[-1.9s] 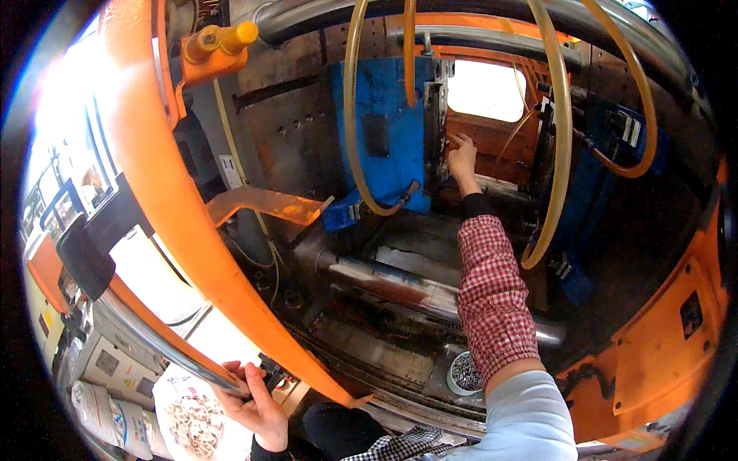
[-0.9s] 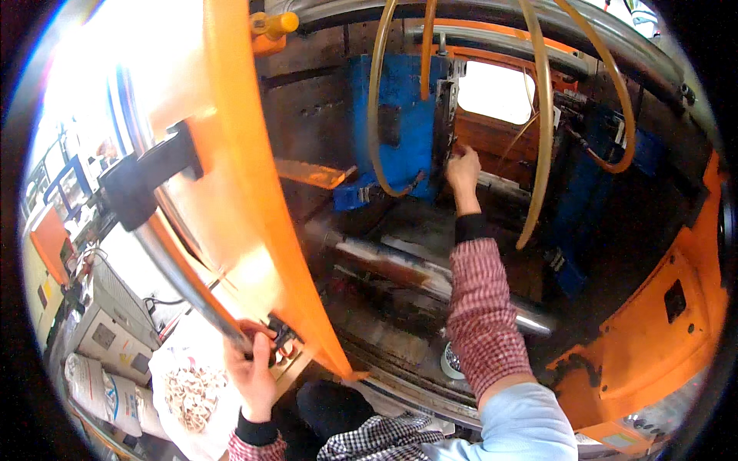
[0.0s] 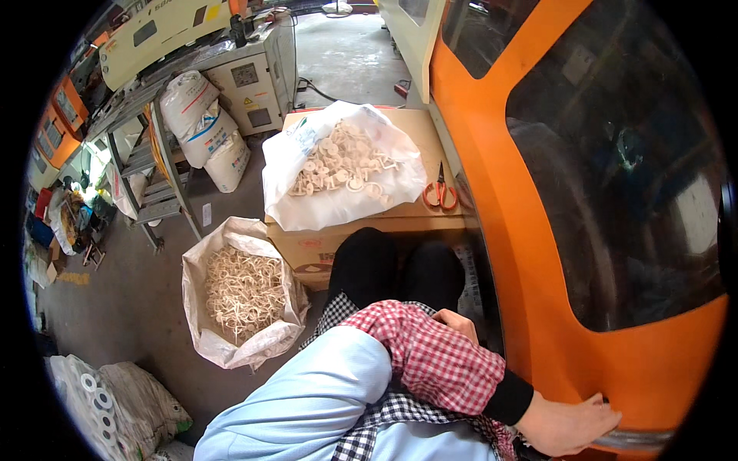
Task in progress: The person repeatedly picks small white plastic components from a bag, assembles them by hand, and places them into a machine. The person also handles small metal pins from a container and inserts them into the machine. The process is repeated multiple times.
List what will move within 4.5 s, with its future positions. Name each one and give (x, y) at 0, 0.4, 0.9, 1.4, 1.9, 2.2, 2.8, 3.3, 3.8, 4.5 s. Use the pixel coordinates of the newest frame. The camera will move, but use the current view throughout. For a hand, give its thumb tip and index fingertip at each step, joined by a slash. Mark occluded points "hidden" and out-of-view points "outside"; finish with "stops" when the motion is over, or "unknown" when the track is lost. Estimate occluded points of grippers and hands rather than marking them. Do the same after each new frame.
orange sliding machine door: (588, 219) (601, 249) (536, 173) stops
white curved plastic runner: hidden hidden hidden (362, 164) (318, 269) (303, 272) (311, 271) (320, 275) (322, 264) (325, 248)
white plastic disc with stem: hidden hidden hidden hidden (353, 303) (345, 292) (350, 290) (354, 193) hidden hidden
white plastic disc with stem: hidden hidden hidden hidden (332, 281) (319, 278) (327, 277) (319, 256) (337, 270) (356, 181)
white plastic disc with stem: hidden hidden hidden hidden (303, 260) (287, 267) (297, 264) (317, 290) (310, 262) (313, 234)
white plastic disc with stem: hidden hidden hidden hidden (285, 241) (261, 256) (275, 252) (315, 321) (287, 243) (302, 214)
left hand: (585, 449)/(607, 426) outside (588, 372)/(593, 358) (332, 304)/(337, 306) (318, 277)/(332, 278) (311, 278)/(324, 278) (321, 278)/(330, 277) (327, 278)/(321, 256) (332, 271)/(333, 266) (319, 254)/(326, 256)
right hand: (434, 332)/(439, 312) (432, 324)/(433, 312) (403, 205)/(405, 192) (373, 156)/(375, 154) (337, 240)/(327, 244) (346, 298)/(335, 282) (354, 299)/(348, 274) (355, 188)/(348, 208) (337, 277)/(334, 262) (363, 183)/(357, 201)

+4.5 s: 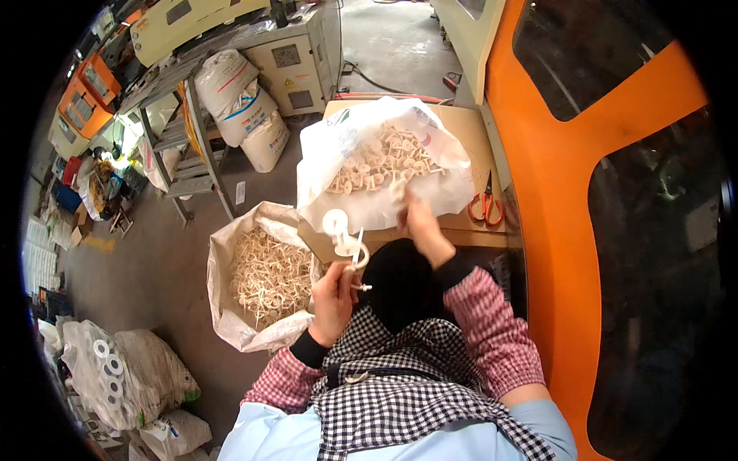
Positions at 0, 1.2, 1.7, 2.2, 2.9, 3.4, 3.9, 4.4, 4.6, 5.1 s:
white curved plastic runner: (356, 262) (352, 283) (333, 252) (358, 287) (391, 330) (322, 292) (340, 307) hidden hidden hidden
white plastic disc with stem: (345, 245) (359, 289) (346, 268) (370, 305) (359, 300) (352, 297) hidden hidden hidden hidden
white plastic disc with stem: (336, 222) (380, 310) hidden hidden hidden hidden hidden hidden hidden hidden
left hand: (349, 268)/(357, 270) (352, 287)/(360, 284) (344, 269)/(346, 259) (365, 299)/(365, 296) (379, 334)/(379, 324) (324, 301)/(331, 298) (337, 322)/(333, 311) (303, 327)/(308, 330) (286, 318)/(292, 322) (306, 356)/(306, 360)
right hand: (405, 191)/(397, 209) (382, 308)/(380, 293) (375, 190)/(375, 201) (367, 295)/(363, 291) (379, 301)/(391, 308) (350, 286)/(349, 297) (383, 215)/(391, 236) (408, 209)/(406, 208) (426, 218)/(425, 217) (430, 231)/(429, 229)

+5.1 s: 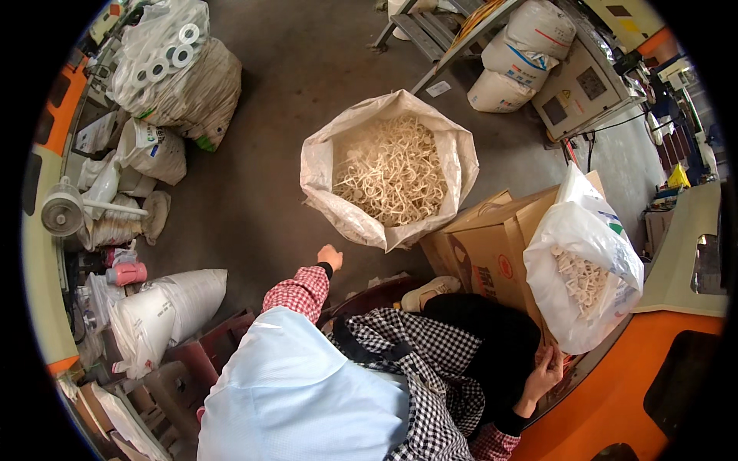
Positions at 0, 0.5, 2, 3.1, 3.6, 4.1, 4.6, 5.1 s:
orange sliding machine door: (628, 401) (628, 401) (628, 401) (628, 401) (628, 401) outside hidden hidden
left hand: (338, 252)/(333, 252) (329, 235)/(323, 221) (331, 210)/(329, 211) (325, 220)/(322, 217) (444, 261)/(444, 254) unknown
right hand: (553, 349)/(551, 344) (552, 363)/(551, 357) (546, 389)/(546, 386) (540, 396)/(544, 393) (533, 410)/(523, 422) (476, 439)/(468, 443) (457, 451)/(449, 451) outside

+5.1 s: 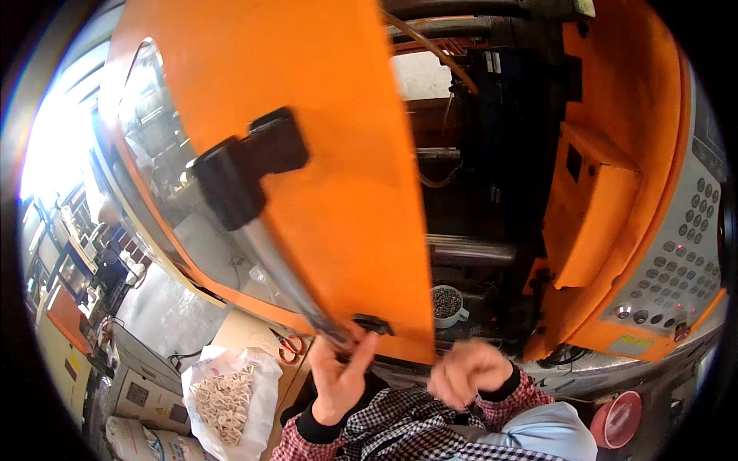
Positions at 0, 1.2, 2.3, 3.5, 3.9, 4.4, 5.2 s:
orange sliding machine door: (277, 184) (226, 266) stops
white plastic runner with four discs: hidden (384, 164) (227, 397) hidden hidden hidden hidden
left hand: (371, 335)/(362, 336) (248, 299)/(245, 300) (227, 403)/(228, 410) (403, 316)/(420, 317) (416, 317)/(433, 318) (424, 314)/(435, 314) (416, 333)/(422, 333)
right hand: (465, 386)/(477, 398) (410, 168)/(400, 163) (453, 313)/(445, 301) (454, 313)/(452, 307) (455, 302)/(452, 298) (442, 310)/(437, 300) (449, 311)/(448, 305)

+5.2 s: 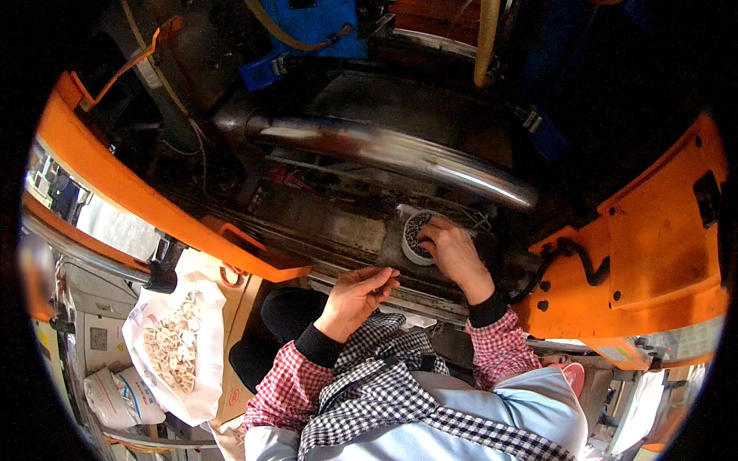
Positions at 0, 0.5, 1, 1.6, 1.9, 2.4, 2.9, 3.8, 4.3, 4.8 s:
small metal pin: hidden hidden (383, 249) (379, 52) (387, 14) (385, 10) hidden hidden hidden hidden
small metal pin: hidden hidden hidden hidden hidden hidden hidden (319, 77) outside outside
left hand: (383, 271)/(391, 270) (390, 269)/(399, 269) (375, 253)/(382, 251) (342, 246)/(355, 246) (340, 263)/(351, 263) (346, 263)/(353, 261) (325, 234)/(336, 236) (313, 210)/(326, 199) (326, 249)/(344, 239) (329, 250)/(348, 242)
right hand: (426, 243)/(425, 235) (428, 240)/(429, 228) (392, 251)/(387, 239) (390, 52)/(388, 50) (391, 17)/(395, 13) (385, 13)/(394, 6) (360, 42)/(364, 30) (332, 74)/(331, 74) outside outside

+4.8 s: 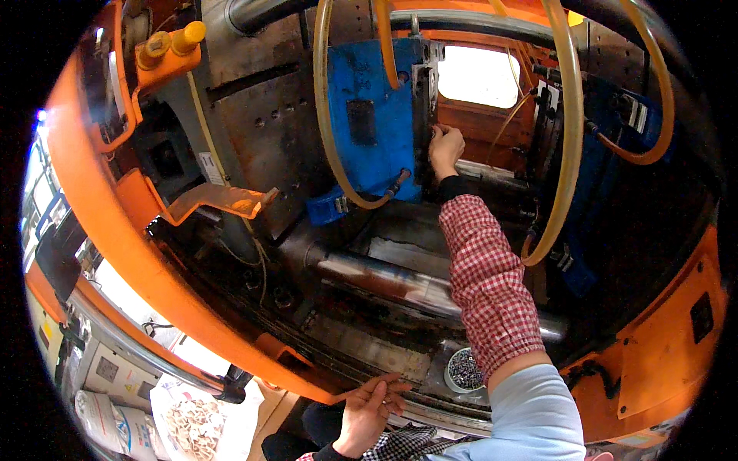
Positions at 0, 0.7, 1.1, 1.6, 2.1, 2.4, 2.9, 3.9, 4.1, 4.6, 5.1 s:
small metal pin: hidden hidden hidden hidden hidden hidden (366, 351) (434, 105) (442, 111) hidden hidden
small metal pin: hidden hidden hidden hidden hidden hidden hidden hidden hidden (363, 377) (367, 358)
left hand: (380, 382)/(397, 375) (364, 390)/(381, 388) (370, 390)/(385, 388) (367, 388)/(384, 387) (370, 391)/(387, 390) (366, 377)/(380, 379) (351, 354)/(374, 362) (373, 377)/(387, 379) (389, 378)/(401, 374) (359, 375)/(381, 370) (349, 381)/(371, 369)
right hand: (435, 127)/(439, 129) (434, 129)/(438, 127) (434, 128)/(438, 127) (437, 127)/(442, 131) (439, 136)/(438, 129) (420, 168)/(421, 161) (378, 344)/(376, 335) (433, 119)/(434, 106) (437, 124)/(439, 112) (375, 387)/(369, 371) (382, 350)/(382, 343)

